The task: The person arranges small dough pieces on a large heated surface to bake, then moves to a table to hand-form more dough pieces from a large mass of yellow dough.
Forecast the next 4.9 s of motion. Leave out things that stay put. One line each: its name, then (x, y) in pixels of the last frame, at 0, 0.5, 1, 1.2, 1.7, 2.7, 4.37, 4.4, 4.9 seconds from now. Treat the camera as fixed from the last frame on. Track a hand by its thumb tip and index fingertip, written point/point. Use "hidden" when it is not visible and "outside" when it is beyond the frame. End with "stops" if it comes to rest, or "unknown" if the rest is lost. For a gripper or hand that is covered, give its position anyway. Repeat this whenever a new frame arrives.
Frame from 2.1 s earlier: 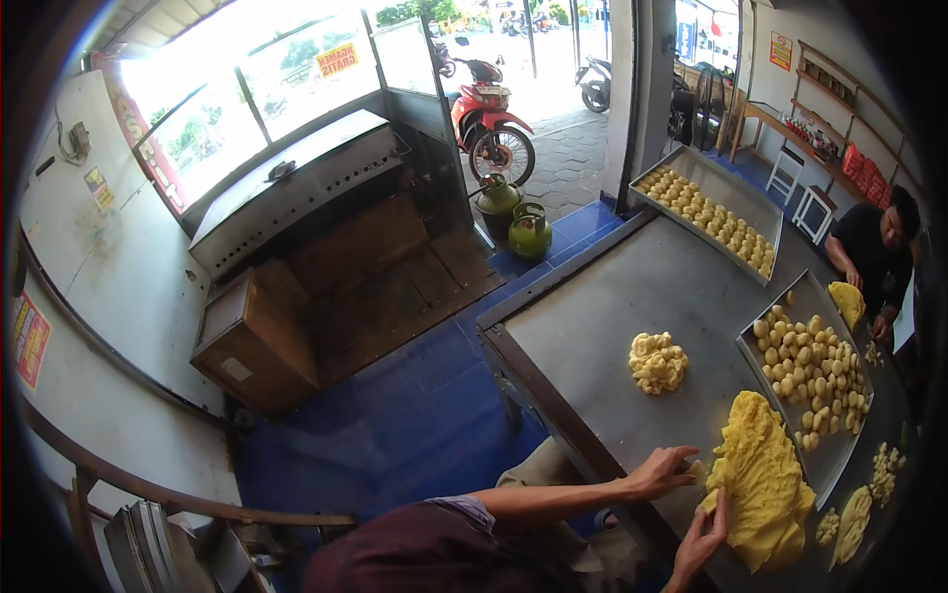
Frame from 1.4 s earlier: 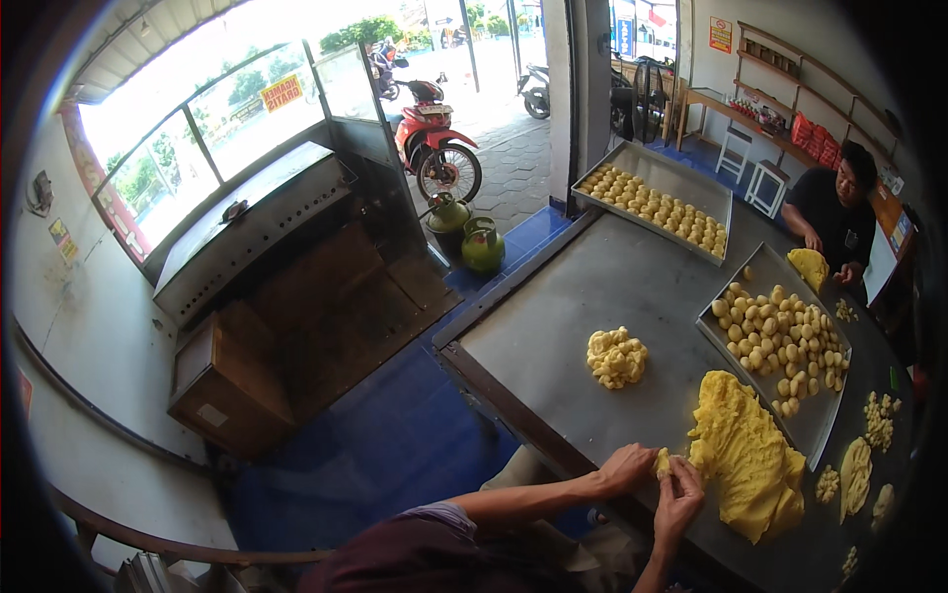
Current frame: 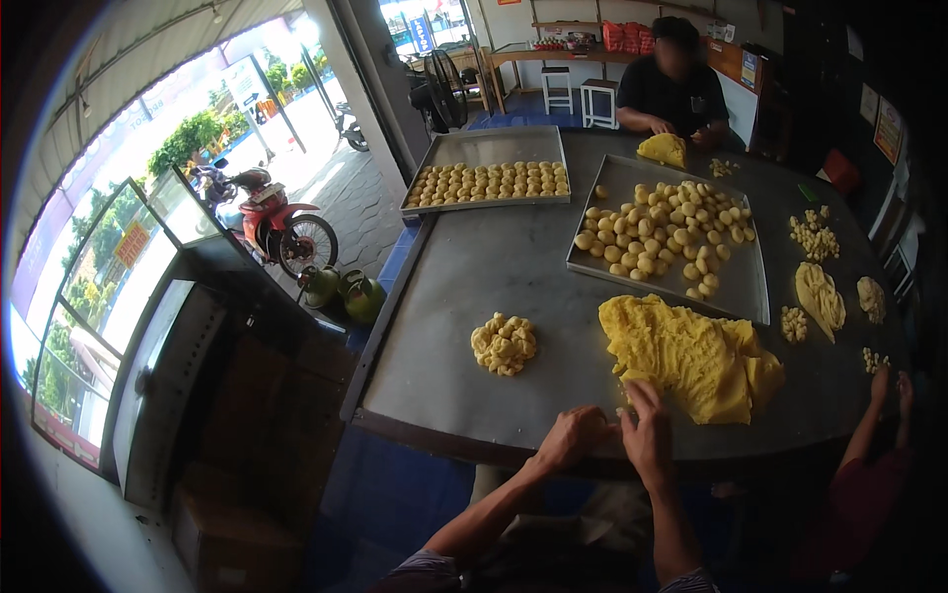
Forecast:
small lump of yellow dough: (630, 406) (635, 407) (644, 389) (645, 388) (641, 393) (657, 392) (631, 382) stops
small pale dough piece: hidden (562, 392) (549, 407) (552, 409) (552, 417) hidden hidden hidden hidden
left hand: (607, 422)/(599, 420) (554, 375)/(570, 392) (556, 407)/(555, 398) (547, 391)/(544, 392) (553, 415)/(560, 403) (512, 318)/(511, 314) (535, 391)/(536, 384) (537, 386)/(537, 380) (567, 374)/(562, 359)
right hand: (624, 409)/(637, 380) (638, 430)/(651, 405) (644, 420)/(658, 395) (648, 418)/(658, 396) (654, 419)/(662, 400) (671, 410)/(672, 398) (646, 420)/(650, 404) (642, 424)/(647, 408) (647, 419)/(649, 416)

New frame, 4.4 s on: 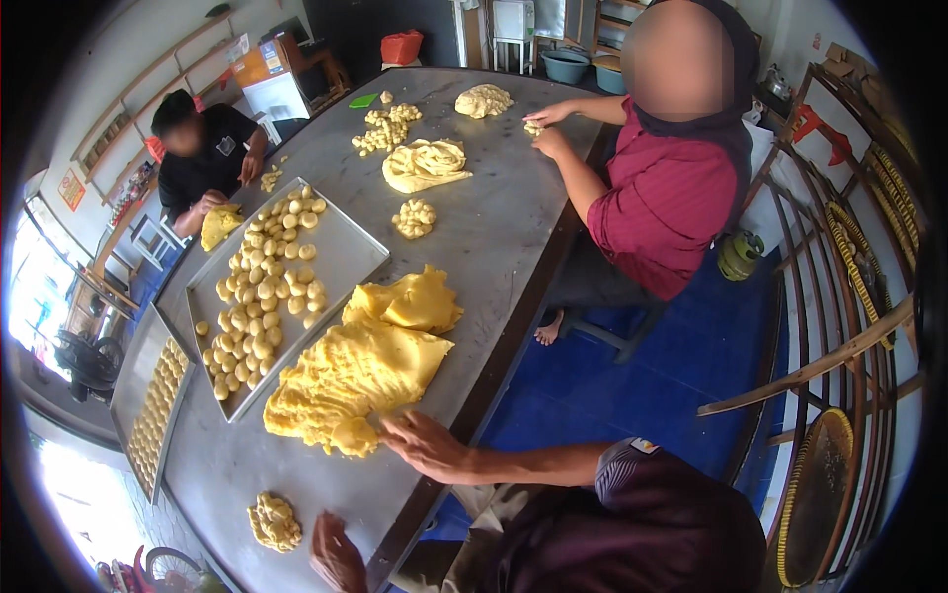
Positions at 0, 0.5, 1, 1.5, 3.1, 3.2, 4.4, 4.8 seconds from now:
small lump of yellow dough: (355, 436) (358, 436) (359, 438) (363, 434) (369, 466) (359, 429) (347, 432) (359, 437)
small pale dough piece: hidden hidden hidden (350, 494) (333, 511) (349, 511) hidden hidden
left hand: (321, 518)/(318, 514) (322, 485)/(307, 482) (326, 501)/(311, 501) (333, 497)/(336, 485) (332, 510)/(343, 500) (350, 508)/(349, 499) (263, 478)/(238, 467) (278, 504)/(271, 508)
right hand: (401, 443)/(387, 431) (398, 436)/(397, 432) (409, 457)/(398, 440) (381, 479)/(356, 459) (395, 457)/(363, 453) (388, 428)/(355, 414) (375, 430)/(355, 410) (380, 423)/(362, 412)

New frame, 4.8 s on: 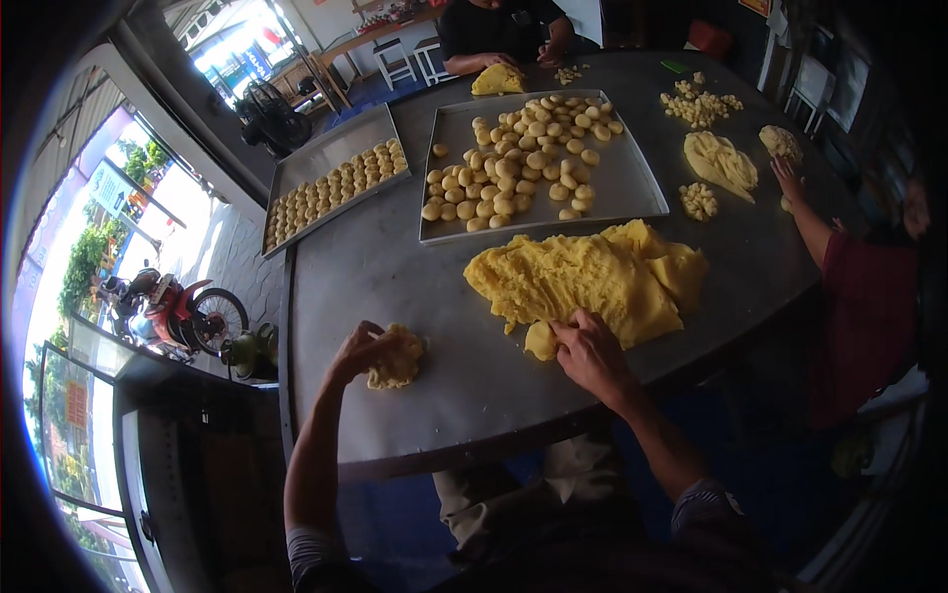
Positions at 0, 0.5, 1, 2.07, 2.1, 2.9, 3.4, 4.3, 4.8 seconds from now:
clump of pale dough pieces: (394, 357) (385, 339) (397, 341) stops
small pale dough piece: hidden hidden (334, 377) hidden hidden (456, 390) (498, 380) (506, 398) (504, 377)
left hand: (403, 341)/(387, 339) (372, 340)/(379, 325) (331, 369)/(328, 364) (480, 352)/(463, 333) (478, 355)/(460, 335) (454, 394)/(446, 383) (485, 373)/(496, 367) (526, 402)/(513, 387) (500, 369)/(509, 378)
right hand: (565, 342)/(558, 322) (559, 347)/(553, 319) (561, 341)/(559, 314) (570, 351)/(567, 346) (569, 353)/(568, 350) (580, 377)/(577, 357) (525, 395)/(513, 366) (514, 394)/(510, 369) (546, 347)/(539, 324)

